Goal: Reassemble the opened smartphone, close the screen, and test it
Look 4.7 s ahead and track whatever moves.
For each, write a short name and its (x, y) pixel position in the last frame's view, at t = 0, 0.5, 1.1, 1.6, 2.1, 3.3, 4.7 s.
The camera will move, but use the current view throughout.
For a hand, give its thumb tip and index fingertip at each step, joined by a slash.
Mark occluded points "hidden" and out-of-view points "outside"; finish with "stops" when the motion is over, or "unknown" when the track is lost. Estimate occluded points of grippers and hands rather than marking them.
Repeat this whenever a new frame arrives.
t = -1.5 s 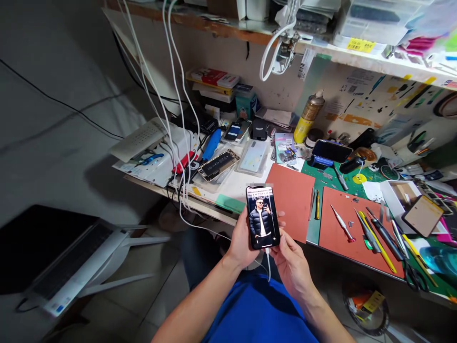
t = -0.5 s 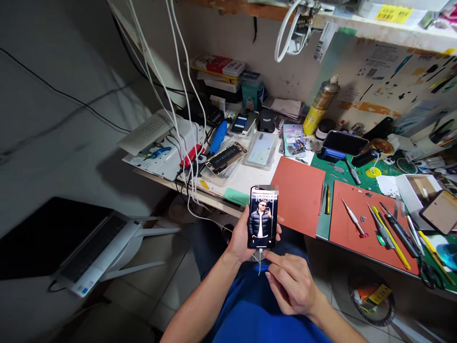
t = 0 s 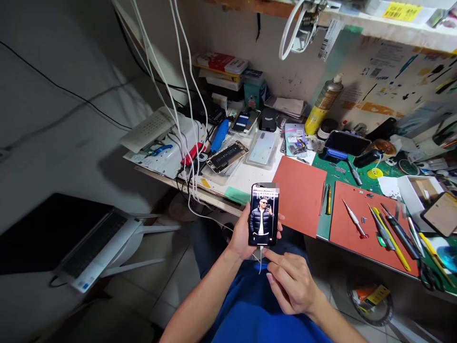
black smartphone with portrait wallpaper: (264, 215) (266, 215) (267, 214) (267, 215) (268, 218) stops
white charging cable: (261, 257) (262, 258) (263, 257) (263, 259) (265, 261) (270, 263) (268, 262)
left hand: (251, 201)/(280, 215) (252, 201)/(282, 215) (252, 201)/(281, 215) (253, 202)/(280, 213) (255, 204)/(283, 217) (260, 207)/(287, 217) (258, 204)/(285, 215)
right hand: (272, 275)/(265, 276) (276, 276)/(267, 274) (278, 278)/(267, 272) (280, 260)/(273, 250) (285, 261)/(276, 252) (288, 256)/(280, 246) (278, 259)/(272, 247)

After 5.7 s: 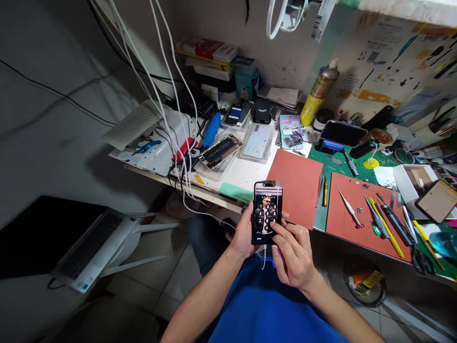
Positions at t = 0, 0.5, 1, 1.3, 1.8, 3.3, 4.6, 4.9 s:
black smartphone with portrait wallpaper: (267, 213) (268, 213) (267, 212) (267, 211) (265, 205) (265, 193) (260, 142) (260, 142)
smartphone in dark case with pinkish screen: (438, 200) (438, 200) (438, 200) (438, 200) (438, 200) (438, 200) (438, 200) (445, 192)
white charging cable: (265, 256) (265, 256) (265, 254) (265, 253) (265, 248) (269, 230) (254, 173) (254, 173)
left hand: (254, 200)/(281, 208) (255, 200)/(281, 209) (254, 199)/(280, 207) (254, 198)/(280, 206) (252, 193)/(280, 201) (254, 182)/(276, 184) unknown
right hand: (275, 248)/(269, 240) (278, 245)/(272, 236) (278, 243)/(272, 235) (280, 245)/(274, 237) (276, 264)/(269, 255) (261, 217)/(273, 201) (374, 190)/(380, 191) (418, 193)/(456, 202)

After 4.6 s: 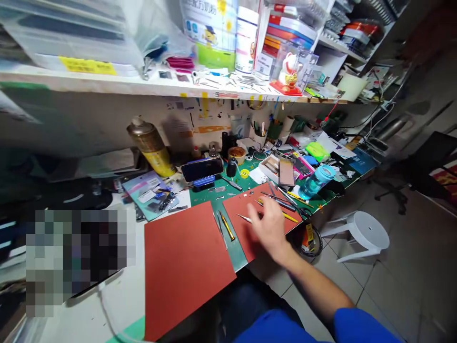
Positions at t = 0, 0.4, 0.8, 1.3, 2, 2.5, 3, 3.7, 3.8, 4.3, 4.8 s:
smartphone in dark case with pinkish screen: (286, 171) (287, 169) (283, 174) (206, 243) (209, 246) (211, 246) (212, 246) (211, 247) (212, 246) (211, 244) (243, 220)
right hand: (251, 206)/(257, 200) (279, 178)/(294, 171) (277, 186)/(292, 176) (239, 291)/(232, 283) (233, 288)/(223, 278) (225, 288)/(216, 274) (234, 278)/(226, 276) (235, 264)/(235, 250) (225, 273)/(233, 242) (213, 279)/(225, 242) (246, 239)/(256, 215)

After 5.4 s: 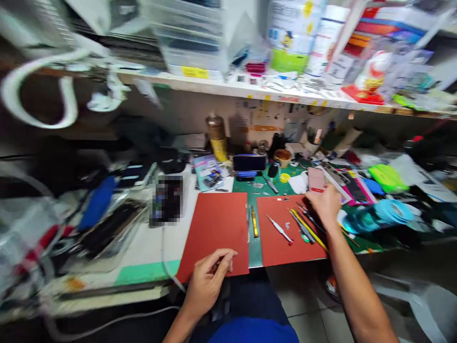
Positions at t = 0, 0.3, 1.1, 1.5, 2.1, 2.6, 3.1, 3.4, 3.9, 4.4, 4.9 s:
black smartphone with portrait wallpaper: (168, 200) (168, 200) (168, 195) (209, 231) (217, 236) (216, 240) stops
white charging cable: (163, 241) (163, 241) (182, 293) (188, 289) (198, 282) (206, 277) (207, 276) (206, 278) (207, 277) (205, 278) hidden
left hand: (229, 254)/(231, 259) (174, 226)/(149, 220) (179, 205)/(148, 196) (213, 243)/(193, 226) (228, 251)/(203, 228) (226, 260)/(199, 234) (230, 259)/(199, 234) (229, 262)/(198, 235) (228, 264)/(198, 236) (226, 264)/(198, 238) (224, 258)/(202, 236)
right hand: (310, 193)/(325, 186) (306, 195)/(329, 189) (247, 270)/(255, 246) (248, 247)/(251, 245) (301, 247)/(297, 251) (338, 231)/(335, 236) (298, 232)/(299, 234) (282, 237)/(285, 238) (284, 236)/(284, 241) (275, 231)/(275, 237) (279, 238)/(276, 240)

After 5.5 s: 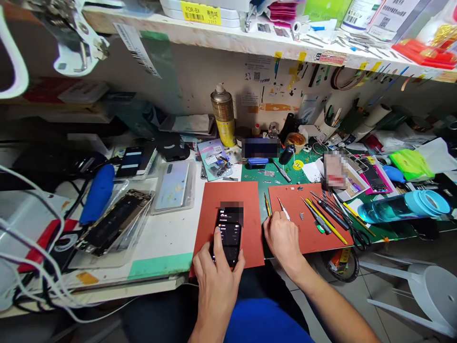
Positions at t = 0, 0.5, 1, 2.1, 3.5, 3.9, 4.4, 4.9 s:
small black metal shield plate: (269, 173) (269, 173) (267, 174) (267, 182) (272, 237) (270, 242) (261, 200) (254, 199)
left hand: (237, 250)/(216, 230) (236, 250)/(218, 230) (234, 252)/(214, 230) (234, 251)/(213, 230) (272, 240)/(276, 244) (266, 234)/(273, 236) (233, 267)/(239, 261) (252, 285)/(255, 294)
right hand: (273, 219)/(273, 224) (267, 239)/(264, 244) (276, 175)/(274, 173) (276, 179)/(272, 181) (282, 230)/(278, 234) (281, 231)/(277, 237) (260, 191)/(270, 200) (252, 188)/(256, 195)

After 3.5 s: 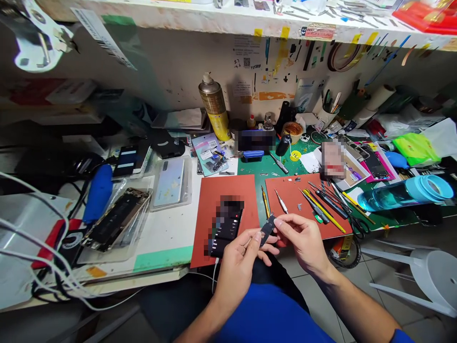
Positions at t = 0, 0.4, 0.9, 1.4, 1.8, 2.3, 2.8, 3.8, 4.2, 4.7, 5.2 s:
black smartphone with portrait wallpaper: (226, 227) (226, 227) (226, 227) (226, 227) (226, 227) (225, 227) (229, 238) stops
small black metal shield plate: (267, 229) (265, 233) (256, 193) (250, 193) (251, 189) stops
left hand: (265, 232)/(271, 235) (259, 227)/(269, 228) (229, 258)/(235, 253) (249, 274)/(253, 283) (232, 278)/(242, 259) (236, 250)/(206, 233) (232, 255)/(211, 234) (226, 262)/(205, 247) (224, 262)/(207, 250) (225, 262)/(208, 250) (220, 264)/(208, 250)
right hand: (275, 222)/(273, 226) (274, 223)/(272, 229) (256, 184)/(265, 193) (247, 181)/(253, 188) (254, 177)/(257, 184) (255, 249)/(251, 252) (253, 279)/(253, 283) (245, 266)/(238, 260) (232, 282)/(227, 269) (232, 290)/(223, 284) (227, 286)/(222, 275)

